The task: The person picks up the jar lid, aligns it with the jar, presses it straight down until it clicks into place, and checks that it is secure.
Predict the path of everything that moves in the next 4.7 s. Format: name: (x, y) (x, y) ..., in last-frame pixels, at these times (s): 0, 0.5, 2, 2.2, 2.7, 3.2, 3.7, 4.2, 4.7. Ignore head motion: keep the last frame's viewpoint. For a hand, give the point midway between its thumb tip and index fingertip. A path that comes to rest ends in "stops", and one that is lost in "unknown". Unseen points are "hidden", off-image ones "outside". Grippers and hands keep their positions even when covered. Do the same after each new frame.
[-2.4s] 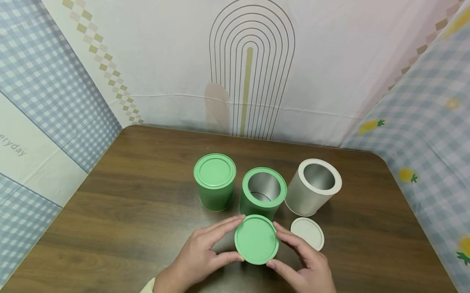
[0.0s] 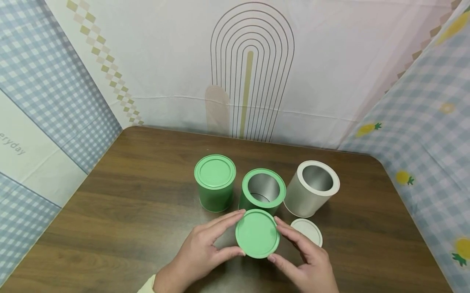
round green jar lid: (257, 234) (257, 231) (258, 224) (258, 223) (259, 221) (260, 218) (260, 216) stops
left hand: (246, 235) (247, 232) (249, 225) (249, 223) (249, 221) (250, 219) (250, 217) (250, 216) (251, 214)
right hand: (274, 242) (271, 242) (273, 235) (273, 234) (273, 231) (274, 229) (274, 224) stops

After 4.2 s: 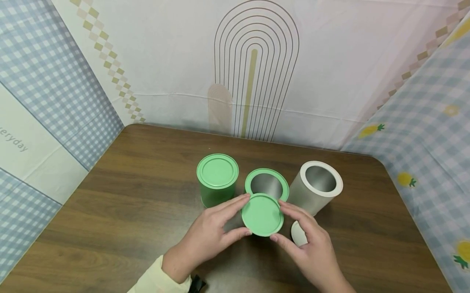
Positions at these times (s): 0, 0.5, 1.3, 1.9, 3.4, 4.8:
round green jar lid: (262, 215) (263, 212) (263, 209) (264, 207) (264, 201) (266, 194)
left hand: (252, 215) (253, 213) (253, 210) (254, 209) (255, 201) (256, 194)
right hand: (276, 223) (277, 221) (278, 216) (277, 215) (278, 209) (279, 201)

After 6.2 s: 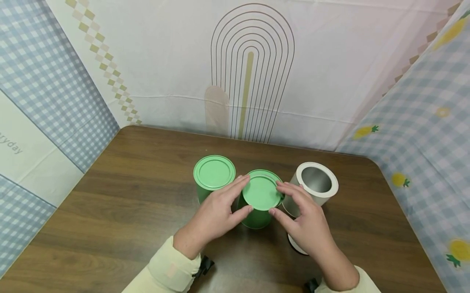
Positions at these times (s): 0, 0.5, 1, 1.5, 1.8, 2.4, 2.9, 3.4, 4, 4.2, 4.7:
round green jar lid: (261, 192) (262, 191) (262, 190) (264, 189) (264, 188) (263, 189) (265, 181) (266, 182) (266, 182) (266, 182) (265, 187)

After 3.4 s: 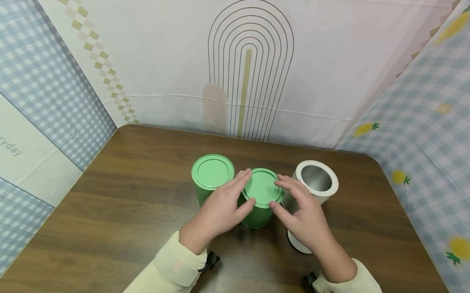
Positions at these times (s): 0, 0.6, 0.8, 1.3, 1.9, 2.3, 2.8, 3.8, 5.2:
right hand: (274, 193) (275, 193) (275, 194) (274, 199) (272, 198) (271, 197) (271, 195) (273, 195) (288, 214)

